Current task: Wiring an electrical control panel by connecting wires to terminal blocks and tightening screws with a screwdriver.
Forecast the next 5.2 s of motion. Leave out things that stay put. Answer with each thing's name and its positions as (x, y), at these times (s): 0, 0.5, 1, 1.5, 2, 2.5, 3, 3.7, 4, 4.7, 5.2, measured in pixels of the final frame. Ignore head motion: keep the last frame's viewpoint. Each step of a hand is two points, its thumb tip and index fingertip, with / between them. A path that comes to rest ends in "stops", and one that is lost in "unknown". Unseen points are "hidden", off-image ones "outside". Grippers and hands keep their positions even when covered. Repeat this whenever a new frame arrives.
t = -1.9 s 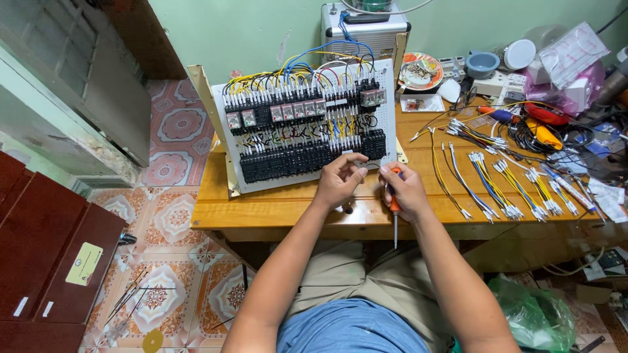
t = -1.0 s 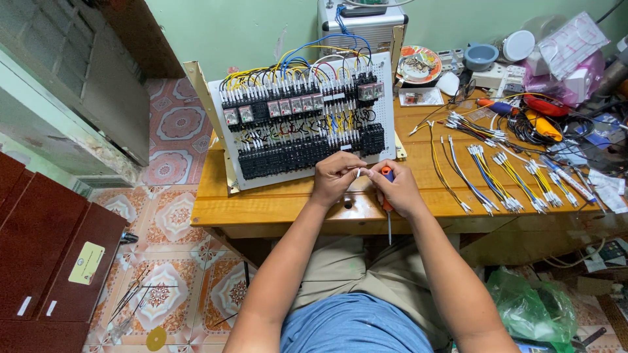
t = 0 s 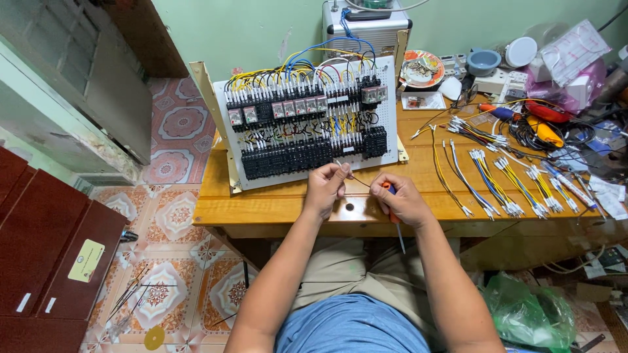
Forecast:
left hand: (348, 163)/(351, 172) (340, 171)/(348, 178) (335, 165)/(341, 176) (335, 168)/(341, 177) (336, 169)/(340, 177) (352, 178)/(349, 179) (351, 179)/(347, 179) (354, 183)/(345, 172) (355, 184)/(346, 171) (344, 174)/(337, 167) (342, 172)/(340, 172)

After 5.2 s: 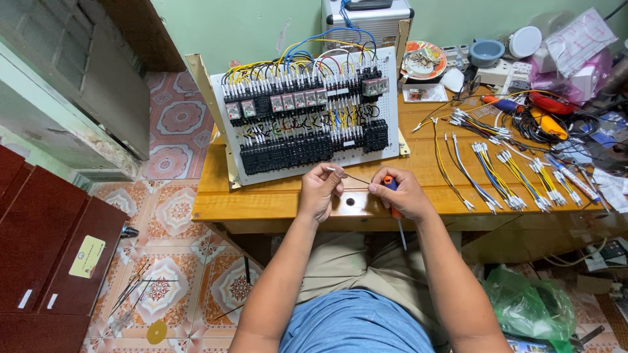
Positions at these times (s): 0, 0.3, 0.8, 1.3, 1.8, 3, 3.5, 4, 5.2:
orange and blue screwdriver: (396, 213) (397, 211) (396, 212) (391, 211) (392, 210) (400, 209) (424, 206) (522, 115) (499, 92)
short black wire with white ends: (357, 178) (359, 178) (358, 178) (352, 178) (352, 175) (356, 186) (381, 185) (506, 114) hidden
left hand: (343, 167)/(341, 167) (344, 167)/(340, 168) (343, 167)/(340, 167) (341, 172)/(336, 168) (342, 169)/(337, 166) (354, 178)/(353, 178) (363, 188)/(362, 179) (363, 187)/(363, 182) (363, 181)/(362, 180)
right hand: (368, 189)/(372, 187) (370, 187)/(375, 185) (368, 189)/(374, 186) (363, 187)/(368, 181) (364, 186)/(369, 180) (363, 191)/(363, 188) (390, 187)/(392, 187) (503, 121)/(505, 124) (518, 113)/(517, 106)

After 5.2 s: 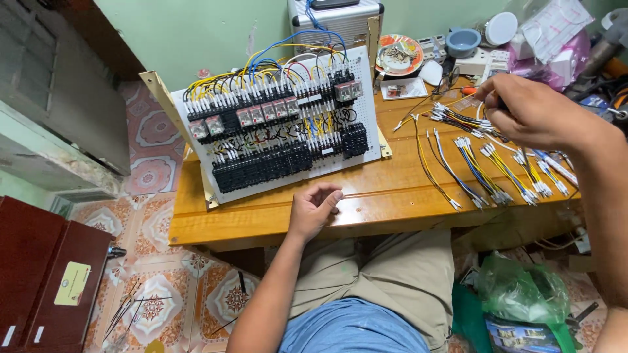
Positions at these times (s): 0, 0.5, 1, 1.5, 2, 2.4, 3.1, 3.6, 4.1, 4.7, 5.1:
orange and blue screwdriver: (473, 91) (396, 117) (360, 106) (351, 115) (349, 112) (351, 113) (352, 111) (352, 112) (351, 113) (362, 119) (368, 132)
left hand: (342, 193)/(341, 191) (344, 128)/(343, 122) (336, 124)/(344, 121) (340, 123)/(346, 124) (342, 124)/(342, 130) (350, 123)/(342, 127) (345, 128)/(333, 137) (347, 130)/(335, 138) (348, 122)/(343, 119) stops
right hand: (493, 113)/(492, 104) (393, 120)/(405, 116) (360, 112)/(368, 113) (351, 119)/(353, 115) (359, 125)/(350, 121) (355, 120)/(359, 110) (356, 119)/(357, 99) (353, 117)/(356, 97) (357, 122)/(356, 100) (366, 121)/(371, 115) (374, 135)/(378, 126)

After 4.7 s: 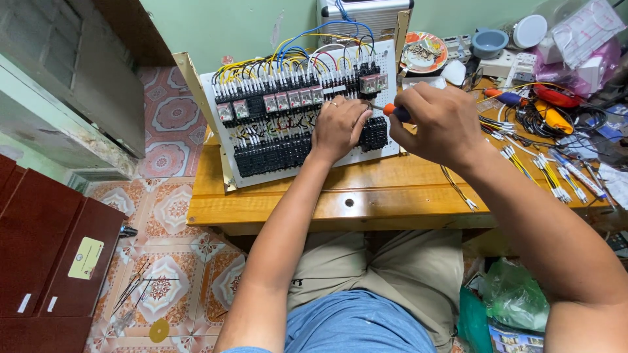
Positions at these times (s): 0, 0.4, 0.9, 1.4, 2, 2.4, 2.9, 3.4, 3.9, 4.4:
orange and blue screwdriver: (390, 110) (394, 124) (388, 130) stops
right hand: (393, 113)/(400, 107) (400, 128)/(405, 118) (394, 138)/(398, 129) (394, 138)/(391, 129) (393, 140)/(397, 136) (388, 138)/(392, 120) stops

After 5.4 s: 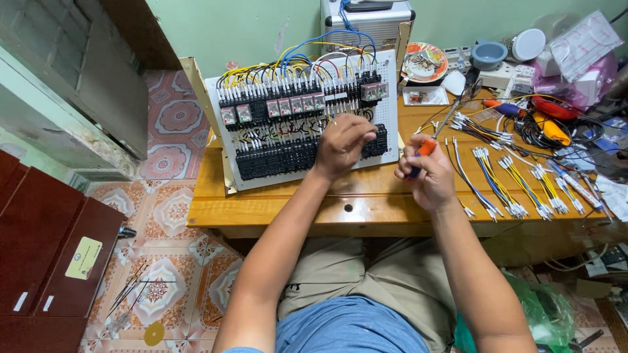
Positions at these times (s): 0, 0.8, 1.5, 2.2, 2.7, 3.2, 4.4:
orange and blue screwdriver: (428, 146) (393, 171) (387, 176) (395, 169) (384, 178) (386, 176) (381, 185)
short black wire with white ends: hidden (369, 180) (362, 174) (369, 176) (361, 176) (355, 173) (348, 184)
left hand: (374, 135)/(376, 132) (368, 170)/(366, 163) (362, 168)/(361, 160) (365, 181)/(370, 163) (358, 166)/(357, 162) (343, 159)/(342, 156) (321, 165)/(329, 168)
right hand: (407, 157)/(411, 139) (372, 174)/(371, 173) (371, 176)/(369, 184) (371, 172)/(372, 171) (363, 186)/(362, 180) (366, 183)/(363, 179) (362, 192)/(361, 189)

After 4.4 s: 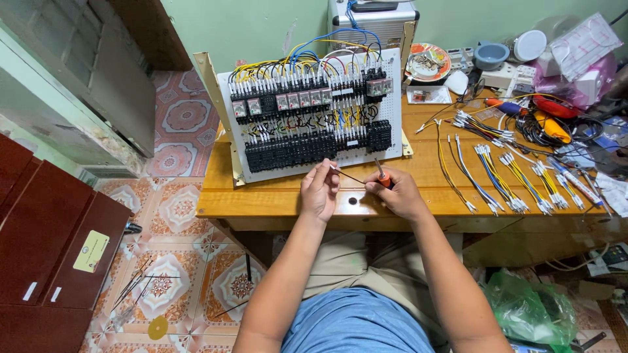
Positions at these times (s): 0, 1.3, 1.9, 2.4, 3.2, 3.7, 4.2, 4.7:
left hand: (326, 160)/(334, 162) (326, 162)/(331, 167) (324, 163)/(330, 167) (340, 167)/(338, 166) (338, 165)/(343, 170) (332, 164)/(339, 170) (343, 169)/(339, 169) (351, 173)/(348, 173)

